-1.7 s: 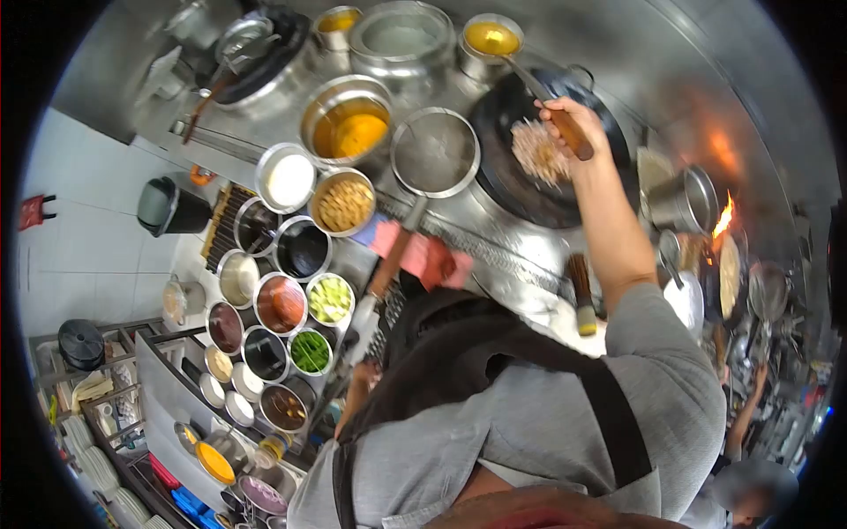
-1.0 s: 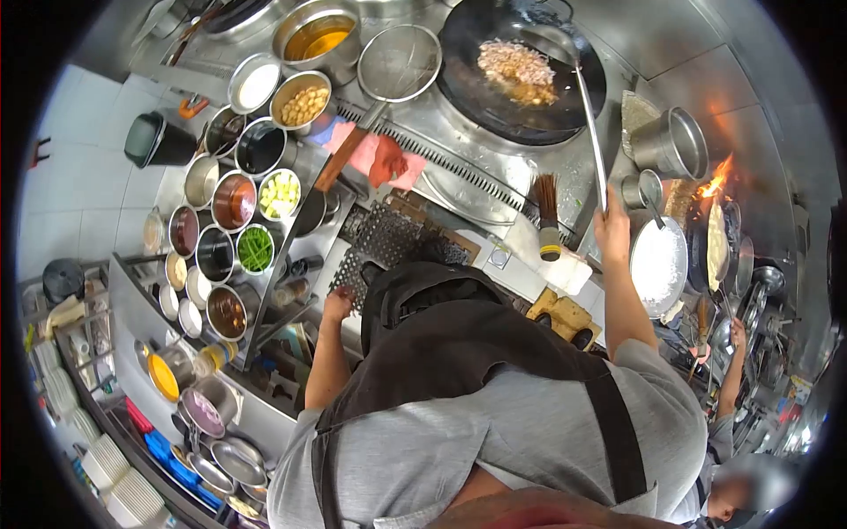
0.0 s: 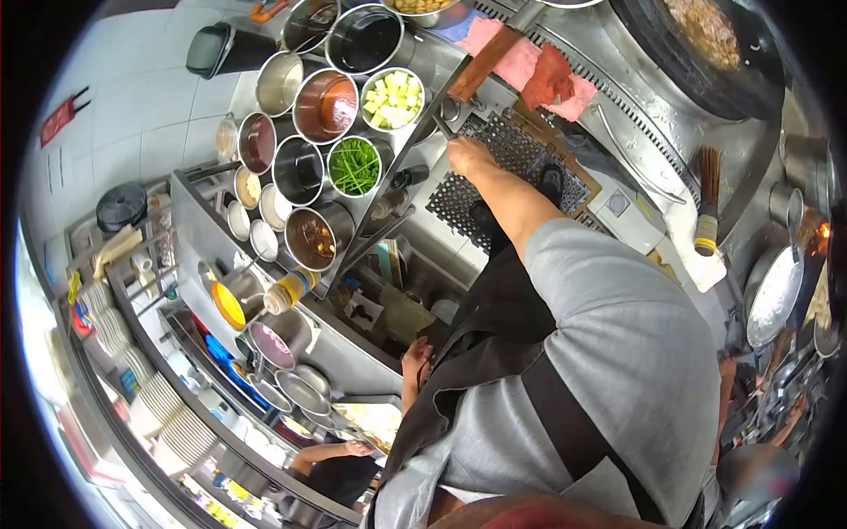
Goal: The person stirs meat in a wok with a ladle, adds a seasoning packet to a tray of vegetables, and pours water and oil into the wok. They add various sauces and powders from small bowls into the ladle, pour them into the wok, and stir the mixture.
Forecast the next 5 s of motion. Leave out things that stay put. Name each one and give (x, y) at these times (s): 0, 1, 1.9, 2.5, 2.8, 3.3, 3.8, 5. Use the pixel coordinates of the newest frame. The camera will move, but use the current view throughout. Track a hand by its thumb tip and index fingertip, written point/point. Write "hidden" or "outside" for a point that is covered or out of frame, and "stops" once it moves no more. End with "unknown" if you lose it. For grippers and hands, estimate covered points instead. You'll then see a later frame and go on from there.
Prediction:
long steel ladle with wooden handle: (442, 126) (442, 154) (601, 310) (811, 136) hidden (784, 147) (805, 169) outside
black wok with loop handles: (701, 37) (701, 37) (701, 37) (701, 37) (701, 37) (707, 18) (710, 17) outside
left hand: (428, 344)/(424, 335) (409, 324)/(406, 307) (347, 452)/(347, 453) (464, 259)/(460, 253) (552, 183)/(547, 176) (725, 103)/(716, 94) (718, 95)/(713, 91) (280, 55)/(285, 63)
right hand: (460, 154)/(460, 153) (467, 179)/(466, 185) (651, 410)/(638, 359) (813, 226)/(807, 186) (798, 177)/(806, 144) (795, 250)/(800, 210) (785, 266)/(802, 236) (434, 18)/outside

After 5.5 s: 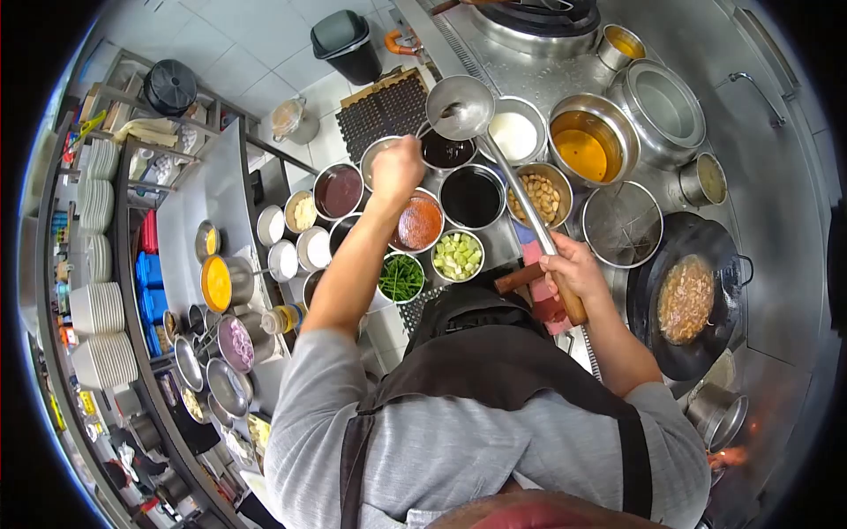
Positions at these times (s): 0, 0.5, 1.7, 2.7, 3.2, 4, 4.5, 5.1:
long steel ladle with wooden handle: (515, 186) (546, 188) (515, 167) (357, 183) (349, 199) (342, 204) (335, 208) (330, 214)
small metal spoon: (435, 122) (424, 145) (414, 111) (299, 225) (266, 267) stops
left hand: (413, 142)/(406, 150) (409, 151)/(403, 158) (397, 128)/(396, 136) (253, 263)/(254, 264) (258, 265)/(261, 265) (260, 277)/(265, 275) (252, 283)/(259, 281) (253, 281)/(261, 279)
right hand: (544, 260)/(535, 234) (566, 254)/(556, 228) (542, 231)/(535, 214) (403, 231)/(401, 211) (390, 242)/(386, 220) (385, 246)/(382, 223) (379, 250)/(376, 227) (374, 256)/(370, 235)

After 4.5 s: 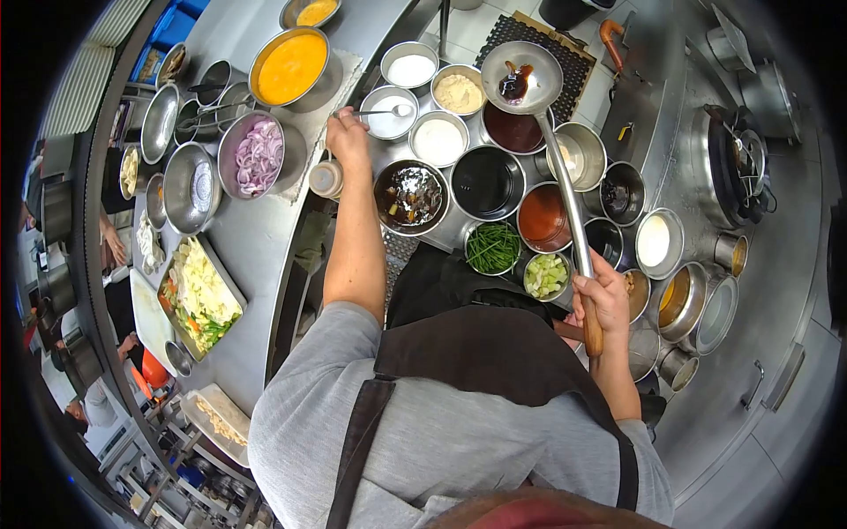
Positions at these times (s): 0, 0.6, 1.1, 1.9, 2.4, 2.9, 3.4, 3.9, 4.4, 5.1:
long steel ladle with wooden handle: (565, 183) (557, 183) (555, 189) (548, 175) (548, 172) (536, 169) (551, 180) (558, 186) stops
small metal spoon: (383, 112) (384, 112) (380, 100) (401, 65) (399, 67) (406, 50) (403, 65) (445, 78) (454, 83) (451, 85)
left hand: (344, 110)/(352, 113) (346, 108)/(354, 111) (335, 104)/(346, 104) (382, 56)/(386, 59) (363, 64)/(371, 65) (376, 46)/(383, 48) (379, 54)/(383, 58) (429, 61)/(432, 64) (440, 70)/(441, 70) (426, 73)/(430, 75)
right hand: (579, 280)/(579, 244) (572, 282)/(570, 245) (568, 277)/(566, 241) (565, 278)/(563, 243) (566, 270)/(563, 236) (557, 266)/(554, 228) (564, 274)/(564, 237) (567, 278)/(568, 243) (569, 283)/(570, 249) unknown

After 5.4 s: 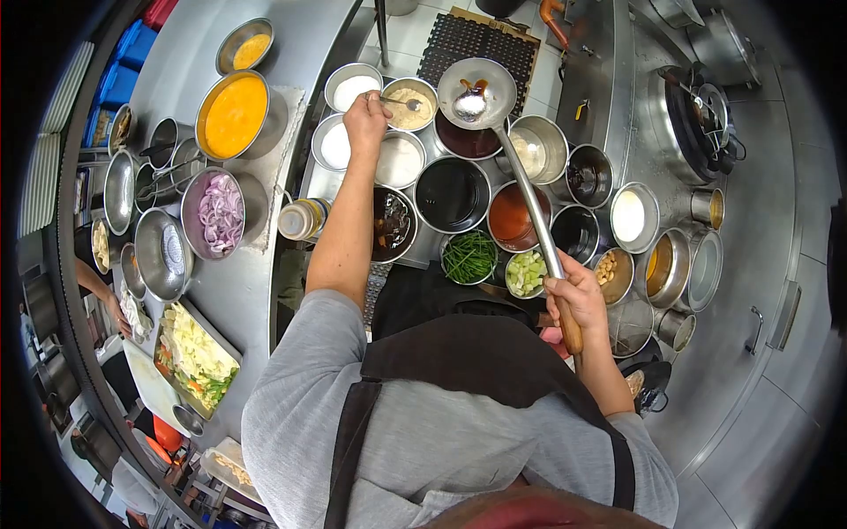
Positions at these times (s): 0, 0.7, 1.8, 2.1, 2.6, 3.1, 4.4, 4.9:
long steel ladle with wooden handle: (528, 190) (527, 190) (530, 190) (529, 192) (524, 200) (519, 199) (520, 234) (630, 439)
small metal spoon: (397, 102) (402, 104) (400, 104) (416, 89) (383, 153) (388, 160) (340, 138) hidden
left hand: (374, 95)/(379, 95) (376, 96)/(382, 98) (372, 96)/(378, 98) (365, 87)/(374, 88) (366, 149)/(370, 148) (370, 155)/(375, 154) (336, 128)/(332, 131) (389, 150)/(349, 124)
right hand: (550, 283)/(545, 249) (550, 284)/(546, 248) (552, 281)/(548, 245) (549, 280)/(546, 244) (550, 291)/(545, 256) (546, 295)/(542, 258) (536, 332)/(534, 293) (588, 463)/(599, 449)

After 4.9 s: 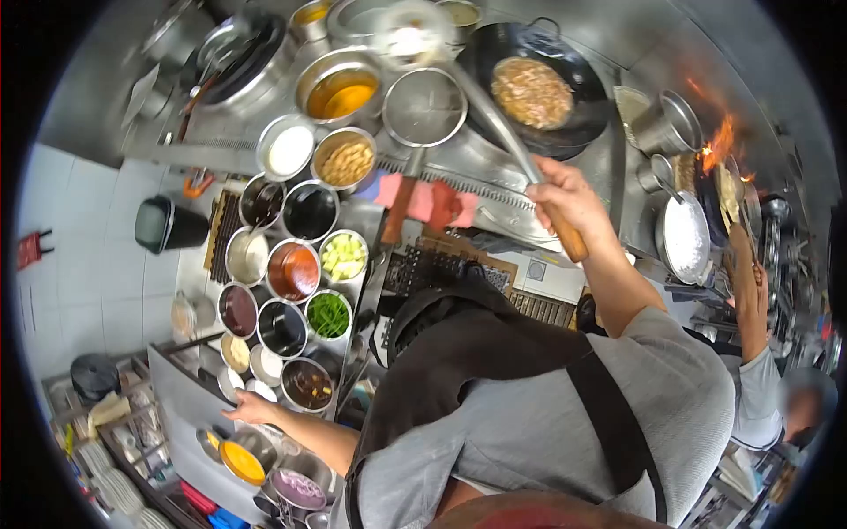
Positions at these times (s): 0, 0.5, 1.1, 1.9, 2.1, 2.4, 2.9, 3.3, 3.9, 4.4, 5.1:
long steel ladle with wooden handle: (492, 116) (583, 129) (608, 117) (575, 128) (551, 118) (565, 125) (591, 104) (596, 128) stops
left hand: (235, 389)/(222, 411) (397, 310)/(386, 301) (398, 329)/(398, 330) (407, 296)/(402, 289) (414, 280)/(411, 271) (415, 273)/(411, 264) (426, 289)/(423, 289) (482, 264)/(478, 260) (549, 280)/(548, 274) (552, 280)/(554, 273) (545, 277)/(542, 280)
right hand: (531, 190)/(519, 163) (592, 162)/(587, 161) (612, 170)/(614, 159) (579, 171)/(581, 163) (571, 148)/(565, 148) (587, 190)/(583, 164) (602, 160)/(602, 135) (633, 199)/(624, 170) (610, 208)/(615, 185) (610, 208)/(615, 184) (621, 205)/(623, 180)

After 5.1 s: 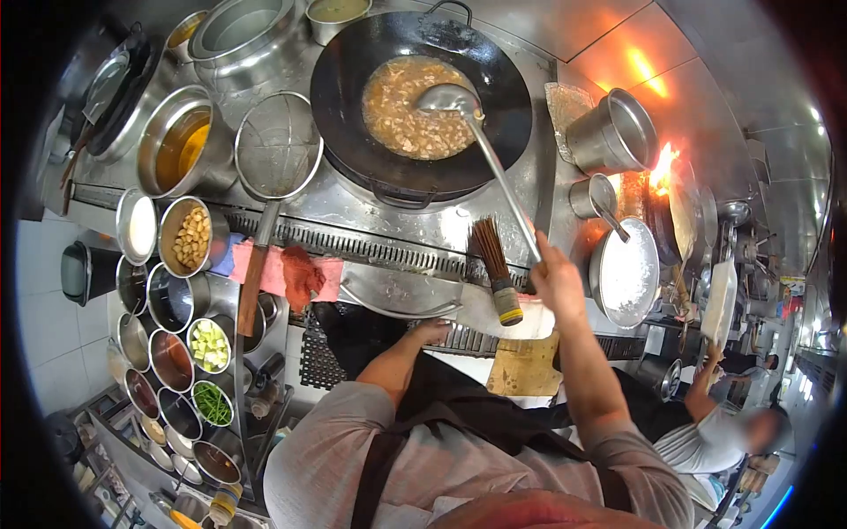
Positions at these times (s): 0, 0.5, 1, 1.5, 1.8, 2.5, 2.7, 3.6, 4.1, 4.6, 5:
long steel ladle with wooden handle: (496, 169) (472, 161) (477, 172) (499, 174) (451, 164) (458, 179) (485, 174) (465, 197) stops
black wok with loop handles: (421, 104) (421, 104) (421, 104) (425, 99) (423, 97) (423, 103) (422, 105) (426, 97) (425, 96) (426, 97) (433, 89)
left hand: (450, 328)/(448, 329) (297, 365)/(296, 362) (333, 353)/(330, 350) (418, 238)/(416, 197) (419, 223)/(411, 200) (416, 215)/(410, 210) (418, 207)/(411, 204) (413, 207)/(405, 200) (413, 199)/(404, 191) (420, 201)/(401, 188) (423, 183)/(405, 165)
right hand: (536, 271)/(542, 234) (511, 227)/(499, 211) (520, 282)/(518, 233) (530, 268)/(530, 232) (511, 265)/(500, 224) (512, 288)/(502, 243) (514, 275)/(507, 236) (537, 461)/(542, 446) unknown

